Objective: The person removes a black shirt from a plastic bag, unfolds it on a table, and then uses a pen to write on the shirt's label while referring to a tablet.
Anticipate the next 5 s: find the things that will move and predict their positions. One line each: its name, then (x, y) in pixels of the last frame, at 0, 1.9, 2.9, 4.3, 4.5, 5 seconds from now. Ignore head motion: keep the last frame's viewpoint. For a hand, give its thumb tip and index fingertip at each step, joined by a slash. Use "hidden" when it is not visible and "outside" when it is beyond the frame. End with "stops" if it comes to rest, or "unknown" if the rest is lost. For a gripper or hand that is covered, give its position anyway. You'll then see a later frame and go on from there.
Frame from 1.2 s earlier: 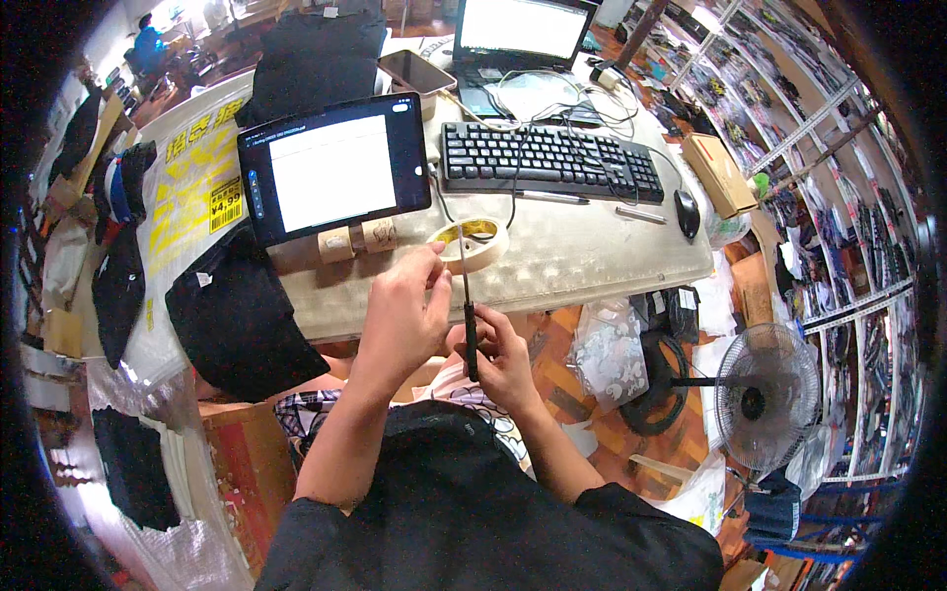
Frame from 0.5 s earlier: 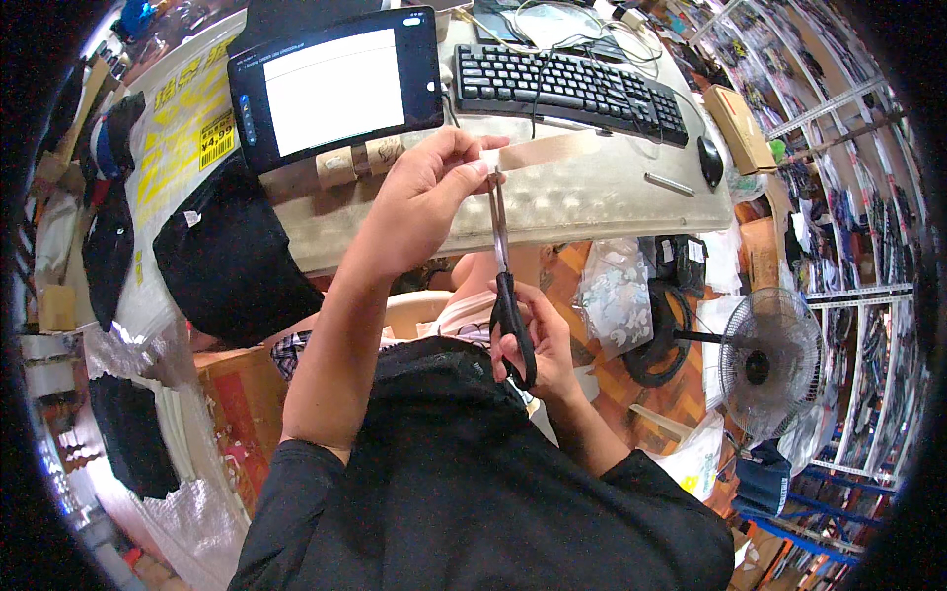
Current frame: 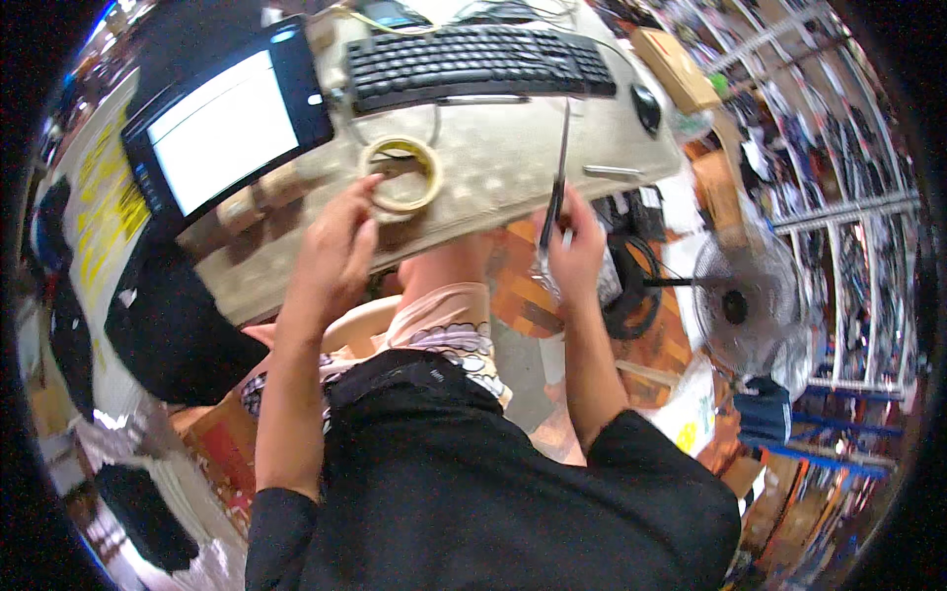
masking tape roll: (400, 176) (361, 186) stops
black-handled scissors: (558, 189) (492, 136) (505, 138) stops
folded black shirt: (175, 325) (183, 321) (327, 279) (331, 272) stops
clear ballpoint pen: (485, 99) (485, 99) hidden (336, 242) (344, 239) (352, 247)
left hand: (368, 219)/(370, 214) (133, 281)/(123, 275) (280, 283)/(256, 264) (271, 275)/(260, 242) stops
right hand: (537, 222)/(555, 192) (517, 137)/(508, 120) (511, 121)/(399, 147) (286, 244)/(311, 254) (288, 242)/(310, 253) (295, 246)/(316, 256)

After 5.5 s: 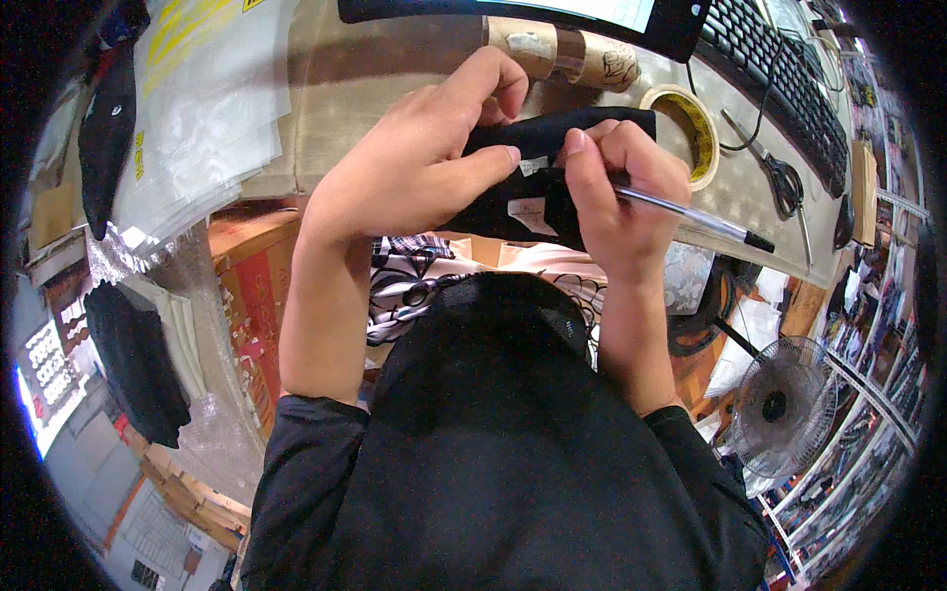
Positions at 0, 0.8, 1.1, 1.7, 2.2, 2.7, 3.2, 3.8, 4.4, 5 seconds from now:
folded black shirt: (540, 174) (540, 174) (540, 174) (642, 222) (207, 487) (209, 465) (209, 465) (209, 465) (209, 465) hidden
clear ballpoint pen: (690, 216) (699, 207) (698, 202) (762, 200) (742, 157) (724, 189) (735, 224) (745, 181) (745, 138) (739, 161)
plastic bag with yellow print: (200, 81) (200, 81) (200, 81) (200, 81) (200, 81) (170, 56) outside hidden (201, 478) (207, 474)
left hand: (502, 159)/(505, 109) (502, 159)/(506, 108) (503, 159)/(507, 110) (406, 426)/(372, 411) (154, 531)/(147, 531) (216, 107)/(199, 59) unknown
right hand: (564, 134)/(583, 166) (579, 120)/(595, 159) (576, 122)/(600, 166) (762, 143)/(759, 104) (727, 93)/(722, 76) (707, 116)/(697, 106) (722, 140)/(709, 125) (729, 115)/(716, 98) (719, 82)/(710, 71) (716, 99)/(706, 88)

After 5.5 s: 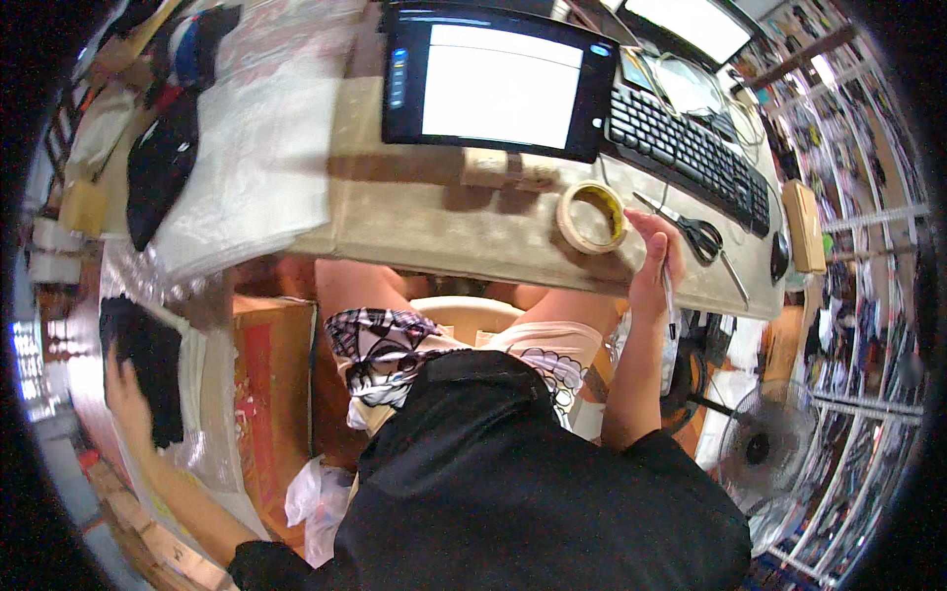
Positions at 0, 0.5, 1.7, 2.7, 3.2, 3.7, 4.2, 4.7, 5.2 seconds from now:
black-handled scissors: (687, 229) (687, 229) (687, 229) (687, 229) (687, 229) (694, 262) (690, 293) (657, 235) (608, 219)
folded black shirt: (145, 366) (135, 289) (319, 212) stops
clear ballpoint pen: (669, 295) (743, 252) (608, 179) (725, 258) (709, 272) (721, 295) (725, 324) (663, 288) (652, 308)
silver stylus: (734, 276) hidden (597, 106) hidden hidden hidden hidden hidden hidden
left hand: (124, 360)/(114, 347) (157, 263)/(147, 229) (368, 98)/(387, 94) (352, 102)/(356, 97) (331, 175)/(312, 152) (333, 164)/(315, 145) (326, 167)/(312, 151) (479, 251)/(483, 230) (536, 270)/(535, 241)
right hand: (665, 231)/(643, 216) (734, 217)/(731, 209) (586, 97)/(591, 97) (727, 236)/(727, 226) (707, 252)/(709, 244) (714, 287)/(720, 277) (701, 307)/(713, 307) (658, 253)/(666, 268) (630, 249)/(635, 254)

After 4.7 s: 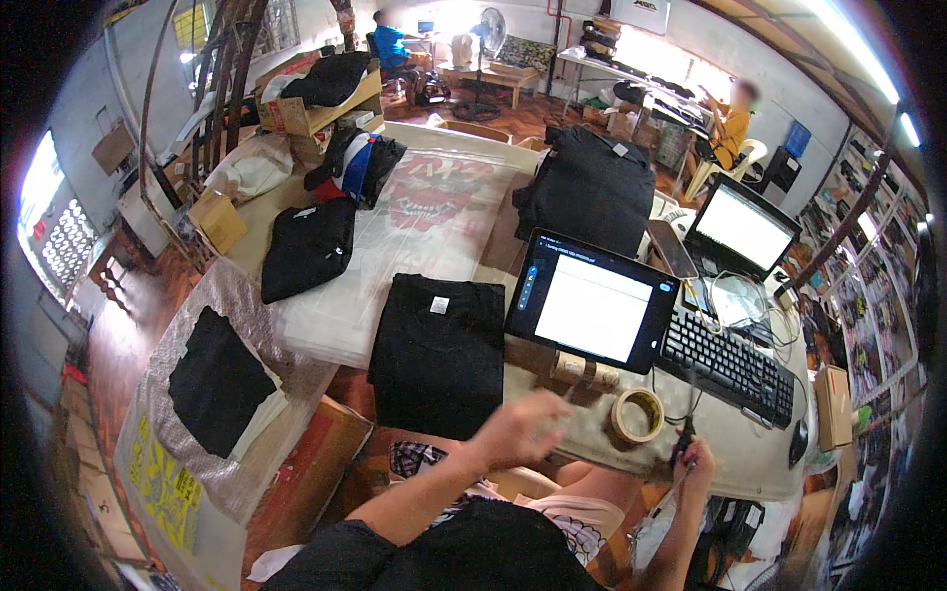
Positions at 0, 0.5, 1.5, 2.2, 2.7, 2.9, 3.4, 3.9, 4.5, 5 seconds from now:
masking tape roll: (636, 417) (636, 417) (624, 443) (630, 444) (633, 446) (639, 439) (698, 375) (700, 404) (629, 435) (634, 437)
black-handled scissors: (687, 431) (651, 414) (642, 455) (647, 447) (656, 447) (691, 456) (647, 480) (659, 463) (717, 450) (719, 428)
clear ballpoint pen: (685, 476) (672, 490) (639, 522) (641, 519) (653, 523) (664, 522) (634, 552) (638, 547) (708, 505) (694, 496)
left hand: (554, 425)/(560, 411) (588, 448)/(593, 427) (598, 436)/(597, 425) (604, 445)/(595, 434) (610, 461)/(611, 446) (616, 447)/(617, 422) (651, 376)/(659, 386) (660, 402)/(660, 409) (589, 448)/(594, 439) (433, 287)/(432, 284)
right hand: (687, 447)/(691, 459) (664, 442)/(667, 447) (640, 485)/(652, 486) (641, 484)/(657, 484) (656, 475)/(669, 485) (684, 471)/(685, 482) (605, 523)/(613, 519) (620, 496)/(625, 499) (723, 484)/(734, 481) (699, 453)/(706, 460)

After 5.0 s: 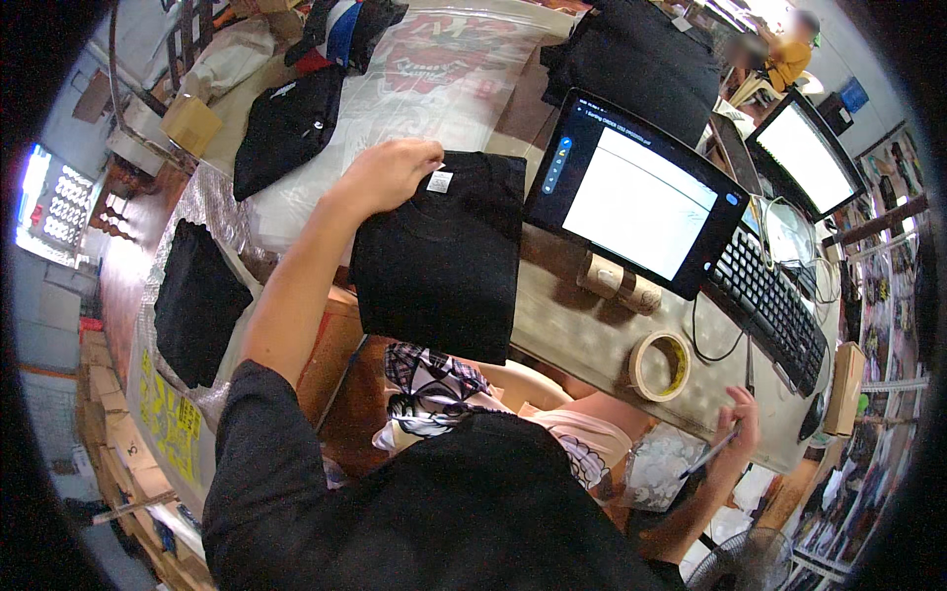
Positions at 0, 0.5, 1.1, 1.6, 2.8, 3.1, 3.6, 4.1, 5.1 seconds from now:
masking tape roll: (660, 366) (682, 381) (679, 377) (711, 392) (722, 378) stops
clear ballpoint pen: (709, 454) (672, 434) (675, 424) (697, 437) (711, 415) stops
left hand: (431, 161)/(431, 156) (448, 167)/(441, 163) stops
right hand: (725, 405)/(730, 416) (694, 388)/(698, 398) (696, 380)/(697, 384) (728, 396)/(724, 395) (732, 383)/(729, 390) stops

